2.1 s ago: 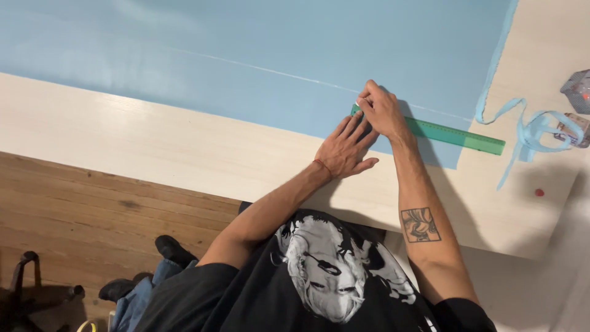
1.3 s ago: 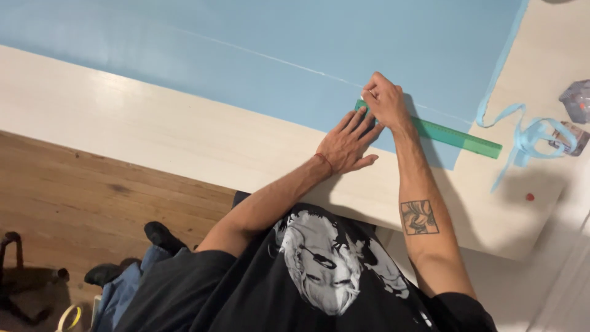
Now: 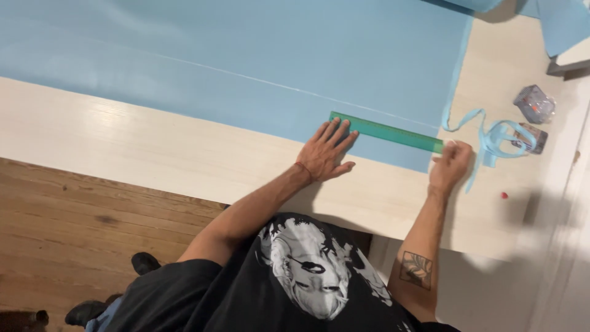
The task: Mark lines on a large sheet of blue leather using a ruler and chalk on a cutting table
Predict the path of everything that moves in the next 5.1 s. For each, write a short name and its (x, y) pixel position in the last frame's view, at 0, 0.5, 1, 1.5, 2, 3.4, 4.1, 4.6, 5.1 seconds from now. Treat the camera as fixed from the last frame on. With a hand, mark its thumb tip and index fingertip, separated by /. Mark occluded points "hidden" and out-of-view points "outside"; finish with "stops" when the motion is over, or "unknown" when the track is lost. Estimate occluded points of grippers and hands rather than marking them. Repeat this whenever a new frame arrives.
green plastic ruler: (395, 134) (400, 135) (355, 133) (305, 112) (298, 110) (287, 106) (275, 106) (278, 108) (278, 110)
white tailor's chalk: (449, 148) (459, 154) (416, 150) (344, 146) (334, 145) (226, 82) (236, 85) stops
left hand: (357, 164)/(358, 133) (356, 165)/(357, 133) (314, 159)/(309, 127) (265, 139)/(255, 108) (259, 137)/(247, 106) (239, 144)/(238, 102) stops
right hand: (453, 141)/(455, 139) (463, 153)/(466, 153) (418, 149)/(423, 149) (342, 144)/(346, 143) (330, 146)/(334, 144) (223, 80)/(228, 76) (236, 85)/(238, 80) stops

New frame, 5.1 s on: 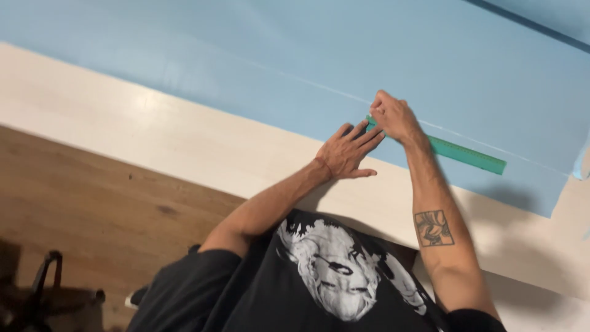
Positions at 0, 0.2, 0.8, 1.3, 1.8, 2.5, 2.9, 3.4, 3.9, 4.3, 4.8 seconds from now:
green plastic ruler: (435, 145) (440, 144) (433, 144) (354, 122) (325, 106) (329, 108) (331, 107) (329, 107) (324, 107) (315, 105) (316, 105)
white tailor's chalk: (373, 111) (392, 99) (495, 174) (425, 159) (376, 145) (372, 144) (374, 144) (376, 131) (263, 75) (259, 75) (264, 76)
left hand: (377, 174)/(384, 134) (380, 174)/(385, 133) (378, 173)/(384, 133) (302, 143)/(295, 109) (268, 131)/(266, 95) (271, 139)/(267, 95) (271, 139)/(267, 94) (271, 139)/(266, 96) (268, 134)/(266, 97) stops
right hand: (372, 111)/(373, 109) (397, 97)/(398, 90) (499, 175)/(500, 172) (425, 158)/(424, 154) (374, 143)/(376, 144) (370, 143)/(373, 141) (372, 144)/(375, 141) (376, 131)/(377, 129) (259, 74)/(264, 69) (259, 77)/(261, 72) (265, 77)/(266, 74)

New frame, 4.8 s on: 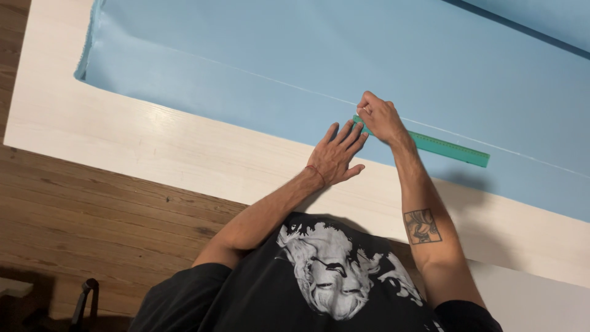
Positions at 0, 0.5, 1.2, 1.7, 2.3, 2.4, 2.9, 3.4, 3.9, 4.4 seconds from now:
green plastic ruler: (420, 141) (422, 144) (422, 143) (419, 140) (352, 126) (336, 120) (315, 112) stops
white tailor's chalk: (360, 112) (360, 112) (461, 133) (483, 168) (426, 152) (411, 148) (357, 148) (359, 146) (358, 146) (356, 134)
left hand: (365, 166)/(366, 134) (364, 168)/(367, 136) (364, 166)/(368, 134) (367, 166)/(365, 132) (299, 148)/(291, 115) (283, 143)/(273, 110) (261, 137)/(251, 101) stops
right hand: (360, 113)/(361, 110) (361, 113)/(359, 110) (462, 132)/(466, 131) (489, 169)/(489, 167) (428, 151)/(431, 152) (414, 147)/(417, 148) (354, 149)/(358, 149) (355, 147)/(359, 146) (354, 147)/(359, 147) (357, 135)/(360, 134)

